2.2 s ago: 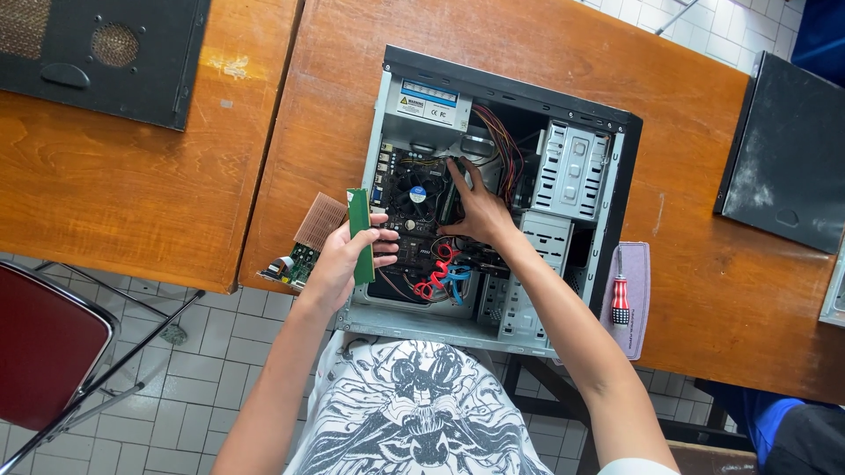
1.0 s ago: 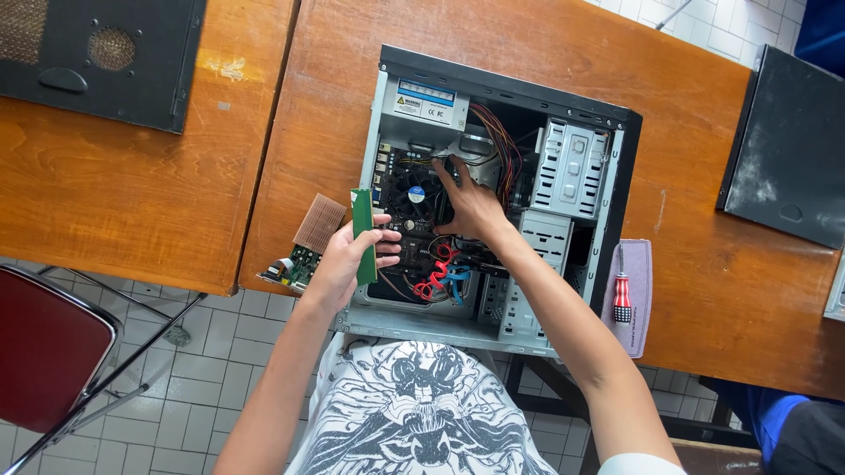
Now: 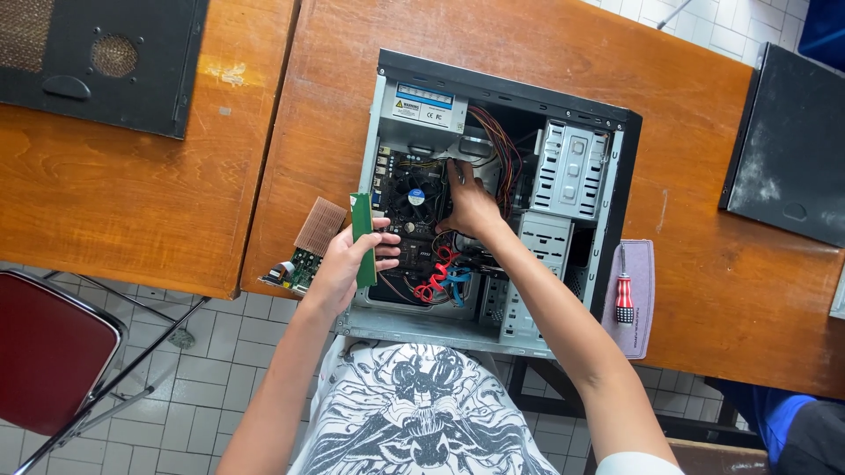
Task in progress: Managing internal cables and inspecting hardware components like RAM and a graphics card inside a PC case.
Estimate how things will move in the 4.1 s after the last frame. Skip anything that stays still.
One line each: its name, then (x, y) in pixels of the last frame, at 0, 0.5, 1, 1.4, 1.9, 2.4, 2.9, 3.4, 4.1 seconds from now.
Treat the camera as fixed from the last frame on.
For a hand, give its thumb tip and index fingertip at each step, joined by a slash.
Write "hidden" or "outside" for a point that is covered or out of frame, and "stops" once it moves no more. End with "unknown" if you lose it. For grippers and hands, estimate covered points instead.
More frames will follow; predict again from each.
green RAM stick: (363, 240) (367, 237) (369, 239) (378, 247) (422, 237) (477, 194) (465, 187) (456, 193) (449, 194)
red SATA cable: (437, 276) (437, 276) (437, 276) (437, 276) (437, 276) (437, 276) (450, 257) (445, 256) (444, 254)
left hand: (379, 234)/(388, 219) (382, 232)/(390, 218) (386, 235)/(395, 219) (396, 256)/(400, 225) (413, 271)/(420, 227) (434, 259)/(428, 217) (448, 263)/(452, 249) (443, 279)/(454, 256) (440, 278)/(451, 256)
right hand: (439, 235)/(450, 162) (438, 232)/(450, 164) (436, 234)/(449, 166) (435, 208)/(435, 196) (410, 254)/(412, 248) (476, 200)/(482, 202) (459, 190)/(463, 185) (454, 194)/(457, 195) (451, 192)/(455, 201)

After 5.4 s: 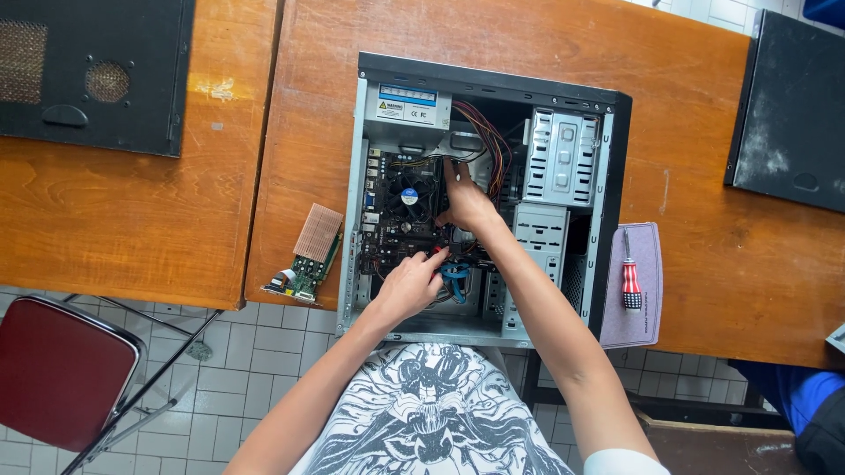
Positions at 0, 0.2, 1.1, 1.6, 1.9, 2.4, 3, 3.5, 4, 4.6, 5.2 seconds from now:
red SATA cable: (437, 251) (437, 250) (440, 246) (439, 250) (445, 256) (459, 271) (459, 271) (459, 271) (476, 255) hidden hidden
multicolored power cable bundle: (498, 153) (498, 153) (498, 153) (498, 153) (498, 153) (498, 153) (498, 153) (498, 153) (498, 153) (495, 169) (490, 169)
left hand: (437, 276)/(447, 251) (437, 275)/(448, 251) (439, 273)/(447, 250) (438, 276)/(447, 252) (434, 282)/(442, 251) (378, 260)/(399, 246) (310, 248)/(314, 230) (457, 255)/(466, 226) (471, 290)/(474, 288) (463, 271)/(454, 248) (454, 255)/(455, 248)
right hand: (438, 226)/(447, 160) (438, 231)/(446, 159) (439, 229)/(445, 162) (434, 233)/(443, 161) (435, 230)/(445, 159) (458, 222)/(456, 204) (623, 268)/(644, 258) (600, 278)/(591, 280) (584, 285)/(584, 283) (575, 276)/(581, 274) (584, 283)/(583, 278)

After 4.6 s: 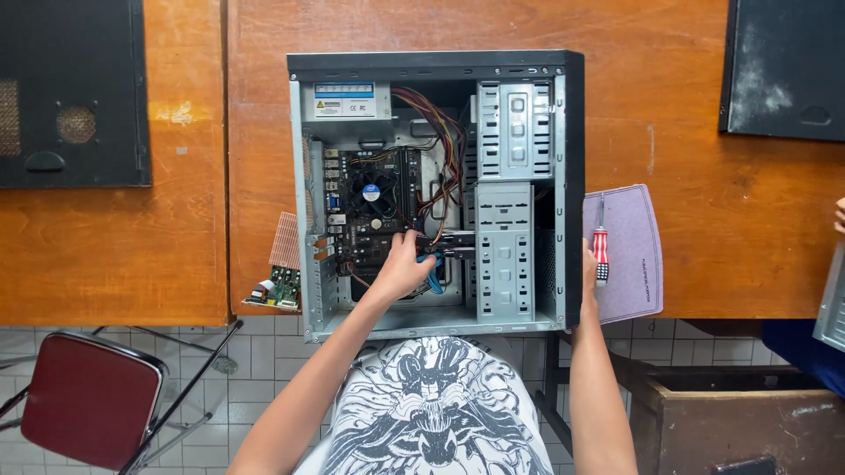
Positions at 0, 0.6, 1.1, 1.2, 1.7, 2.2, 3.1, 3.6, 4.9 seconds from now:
red SATA cable: hidden hidden hidden hidden hidden hidden (419, 245) hidden (395, 260)
left hand: (433, 261)/(424, 239) (424, 245)/(428, 238) (424, 244)/(431, 239) (423, 243)/(429, 240) (429, 242)/(423, 246) (428, 242)/(426, 245) (427, 248)/(427, 244) (426, 244)/(435, 224) (445, 281)/(440, 267)

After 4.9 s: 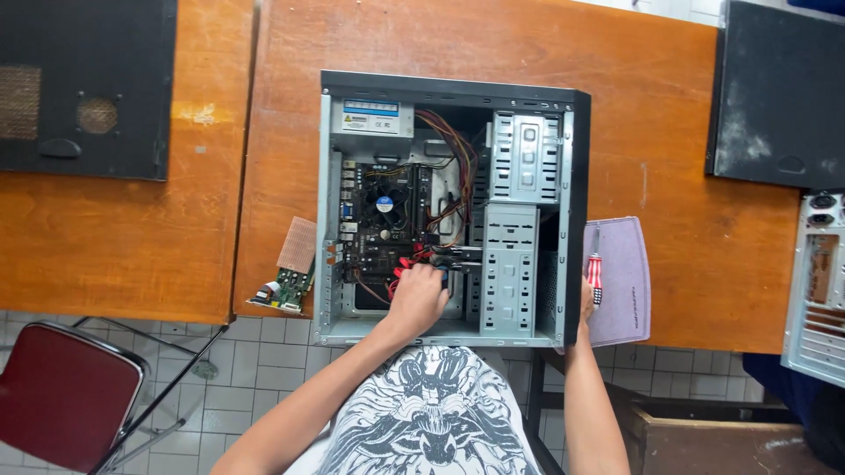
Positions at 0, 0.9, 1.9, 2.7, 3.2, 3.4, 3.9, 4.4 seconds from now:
left hand: (444, 293)/(440, 279) (442, 273)/(444, 263) (442, 279)/(443, 264) (441, 275)/(443, 265) (444, 280)/(440, 266) (444, 274)/(438, 265) (432, 270)/(435, 267) (429, 265)/(438, 266)
right hand: (558, 262)/(555, 261) (564, 295)/(561, 292) (553, 288)/(550, 285) (552, 294)/(549, 290) (569, 308)/(566, 304) (567, 304)/(563, 300) (567, 298)/(564, 294) (569, 307)/(566, 302)

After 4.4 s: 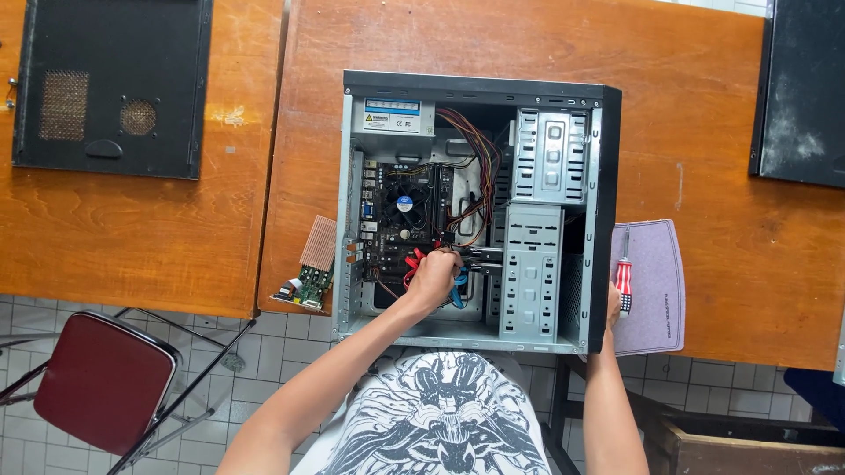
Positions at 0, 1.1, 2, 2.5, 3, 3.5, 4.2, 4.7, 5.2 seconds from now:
graphics card with copper heatsink: (314, 265) (314, 265) (314, 265) (314, 265) (314, 265) (314, 265) (314, 263) (306, 262) (247, 228)
left hand: (451, 266)/(460, 268) (466, 273)/(478, 259) (498, 290)/(511, 275) (497, 296)/(510, 278) (491, 304)/(502, 299) (284, 250)/(302, 242) (333, 268)/(301, 235) (321, 269)/(300, 242) (273, 248)/(253, 196)
right hand: (596, 315)/(594, 310) (583, 317)/(580, 312) (589, 288)/(588, 285) (590, 281)/(588, 278) (589, 281)/(589, 278) (602, 268)/(609, 263) (606, 266)/(612, 267) (606, 267)/(616, 254) (622, 237)/(638, 221)

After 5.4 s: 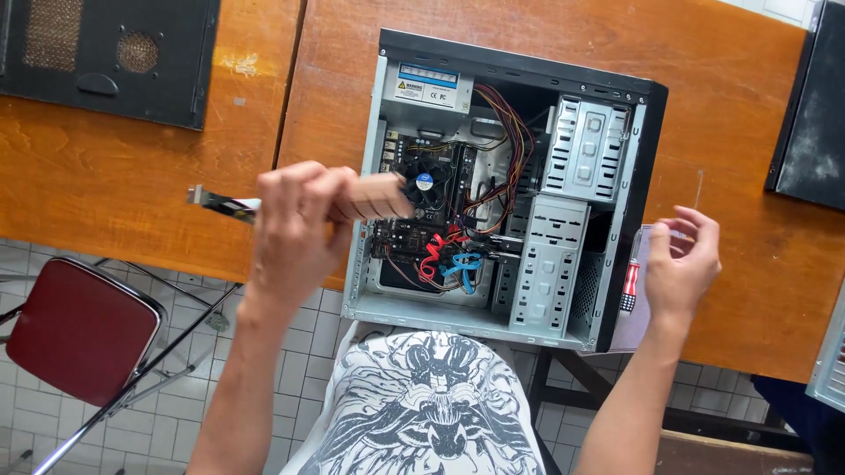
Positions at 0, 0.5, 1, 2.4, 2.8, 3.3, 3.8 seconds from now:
graphics card with copper heatsink: (304, 202) (409, 251) (450, 216) (423, 245) (400, 258) (401, 259) (404, 223)
left hand: (340, 211)/(339, 174) (462, 265)/(475, 269) (456, 281)/(449, 243) (477, 293)/(467, 242) (453, 307)/(444, 243) (460, 306)/(443, 247) (439, 269)/(429, 228)
right hand: (663, 224)/(675, 211) (471, 310)/(479, 292) (496, 295)/(490, 308) (469, 317)/(499, 280) (482, 316)/(500, 289) (480, 324)/(493, 301) (472, 294)/(485, 259)

